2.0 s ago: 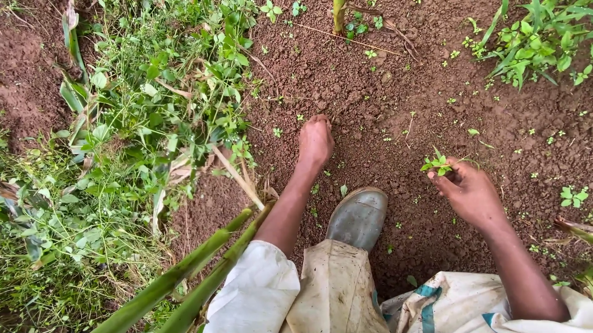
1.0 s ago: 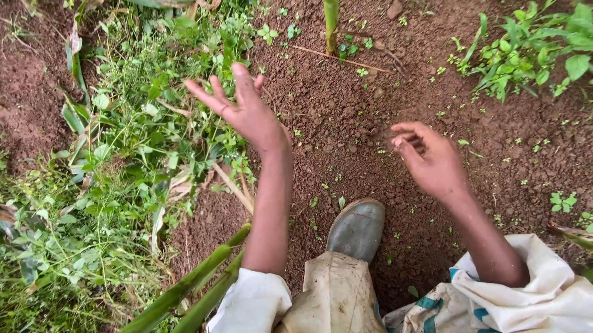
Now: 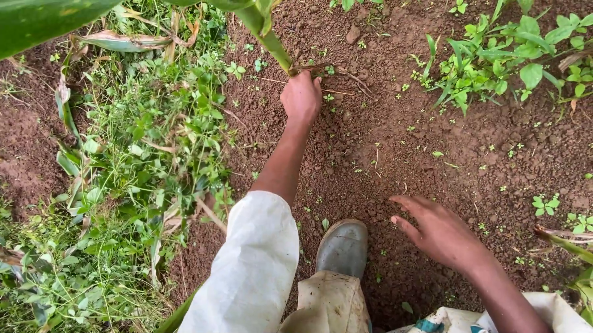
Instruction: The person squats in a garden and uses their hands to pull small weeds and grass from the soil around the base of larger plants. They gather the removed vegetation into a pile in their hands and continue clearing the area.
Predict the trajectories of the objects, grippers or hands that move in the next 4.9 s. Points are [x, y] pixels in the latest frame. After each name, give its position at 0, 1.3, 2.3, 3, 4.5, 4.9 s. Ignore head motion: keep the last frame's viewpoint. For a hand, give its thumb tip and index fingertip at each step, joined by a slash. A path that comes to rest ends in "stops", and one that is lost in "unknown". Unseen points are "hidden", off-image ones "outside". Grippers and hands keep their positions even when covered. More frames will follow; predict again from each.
left hand: [317, 81]/[311, 83] [326, 110]/[328, 114] [315, 80]/[315, 58] [327, 87]/[324, 87] [274, 96]/[265, 80] [266, 18]/outside
right hand: [396, 224]/[389, 196] [374, 215]/[375, 195] [372, 209]/[367, 187] [373, 210]/[375, 191] [347, 209]/[343, 188] outside

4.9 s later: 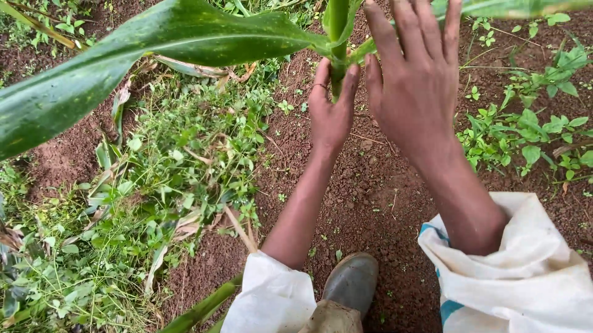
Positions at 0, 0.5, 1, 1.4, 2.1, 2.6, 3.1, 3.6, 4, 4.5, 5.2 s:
long corn leaf with dry tip: [477, 7] [442, 155] [459, 234] [491, 261] [409, 207] [443, 250] [413, 228] [404, 235] [312, 139] [237, 125] [237, 125]
left hand: [356, 67]/[354, 55] [341, 67]/[347, 63] [341, 64]/[345, 61] [340, 68]/[346, 65] [339, 72]/[346, 70] [342, 87]/[324, 69] [386, 153]/[408, 152] [415, 180]/[421, 178] [235, 130]/[248, 131] [355, 144]/[356, 128] [475, 191]/[478, 186]
right hand: [365, 49]/outside [384, 107]/[373, 88] [409, 190]/[406, 183] [449, 186]/[442, 181] [351, 122]/[350, 128] [384, 161]/[377, 172] [417, 167]/[402, 167] [423, 163]/[421, 159] [448, 175]/[441, 160] [427, 182]/[423, 173] [530, 234]/[526, 220]

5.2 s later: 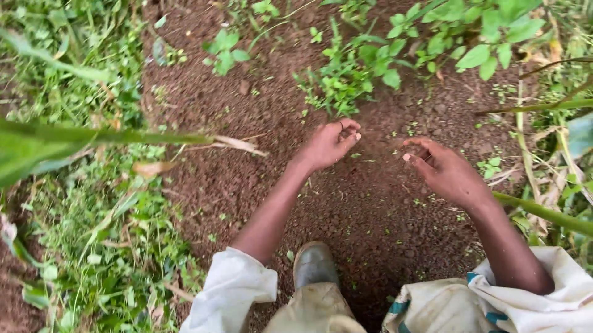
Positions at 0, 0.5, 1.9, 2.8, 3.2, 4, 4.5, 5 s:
broadleaf weed: [378, 61] [378, 61] [378, 61] [380, 59] [371, 47] [414, 44] hidden hidden
left hand: [356, 138]/[360, 130] [372, 80]/[380, 69] [330, 103]/[334, 80] [318, 104]/[321, 91] [330, 95]/[333, 80] [345, 102]/[350, 73] [340, 117]/[349, 97] [339, 101]/[330, 78]
right hand: [410, 159]/[405, 143] [420, 76]/[418, 67] [384, 85]/[388, 71] [399, 89]/[390, 94] [373, 71]/[367, 86] [410, 84]/[399, 82] [356, 107]/[356, 93] [353, 88]/[353, 87]

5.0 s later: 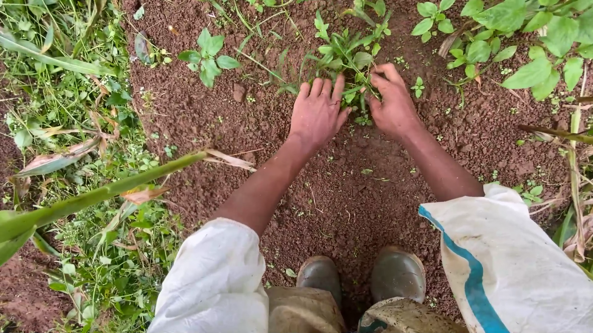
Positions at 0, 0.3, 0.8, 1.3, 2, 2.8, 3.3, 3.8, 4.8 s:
bunch of grass and weeds: [350, 78] [351, 75] [339, 78] [349, 88] [346, 136] [490, 104] [481, 95] [477, 96] [474, 95]
left hand: [347, 109]/[337, 78] [341, 108]/[331, 102] [336, 118]/[326, 125] [342, 125]/[336, 140] [347, 152]/[341, 150] [290, 77]/[302, 58] [328, 108]/[327, 106] [285, 68]/[287, 82] [309, 111]/[316, 115]
right hand: [365, 93]/[366, 90] [368, 89]/[368, 81] [359, 105]/[350, 95] [372, 120]/[367, 122] [360, 157]/[358, 132] [496, 110]/[484, 108] [470, 113]/[488, 104] [467, 112]/[489, 108] [459, 105]/[467, 103]

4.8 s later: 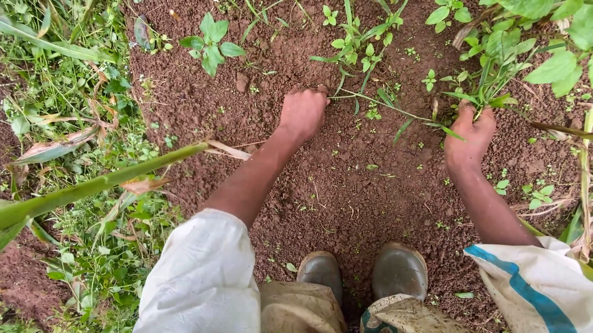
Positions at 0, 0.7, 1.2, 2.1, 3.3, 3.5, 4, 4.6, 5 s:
bunch of grass and weeds: [484, 93] [465, 86] [461, 90] [467, 96] [380, 77] [379, 77] [399, 73] [378, 81] [373, 78]
long-stemmed grass tuft: [356, 46] [356, 46] [356, 46] [403, 53] [340, 60] [339, 60] [329, 61] stops
left hand: [310, 105]/[317, 110] [329, 84]/[327, 84] [381, 61]/[363, 25] [385, 61]/[380, 71] [347, 82]/[329, 71] [344, 81]/[324, 67] [336, 82]/[324, 75] [337, 80]/[325, 71] [336, 75]/[320, 63]
right hand: [465, 102]/[473, 101] [452, 101]/[455, 113] [446, 94]/[434, 112] [451, 109]/[454, 129] [382, 108]/[393, 91] [383, 108]/[393, 94] [407, 91]/[410, 82] [381, 102]/[393, 85] [383, 98]/[391, 87]

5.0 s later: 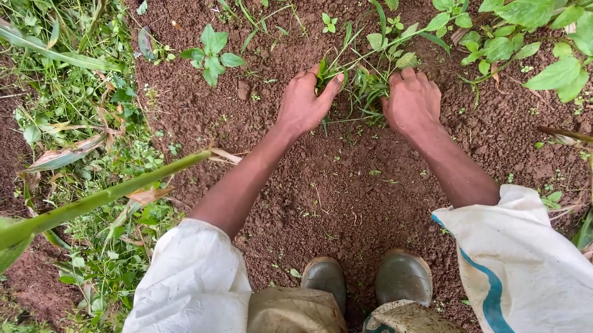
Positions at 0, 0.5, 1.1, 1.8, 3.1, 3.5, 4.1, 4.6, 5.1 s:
bunch of grass and weeds: [378, 81] [395, 78] [402, 80] [395, 106] hidden hidden hidden hidden hidden
long-stemmed grass tuft: [334, 70] [333, 65] [369, 96] [382, 115] hidden hidden hidden hidden hidden
left hand: [341, 81]/[324, 68] [341, 75]/[317, 58] [390, 163]/[364, 80] [381, 134]/[376, 118] [166, 247]/[155, 243] [265, 198]/[257, 175] [268, 180]/[262, 165] [387, 140]/[375, 136] [539, 86]/[545, 72]
right hand: [389, 102]/[397, 90] [407, 103]/[409, 107] [394, 103]/[394, 90] [376, 124]/[400, 93] [237, 235]/[223, 209] [331, 174]/[308, 160] [366, 175]/[356, 145] [441, 125]/[430, 113] [515, 128]/[504, 116]

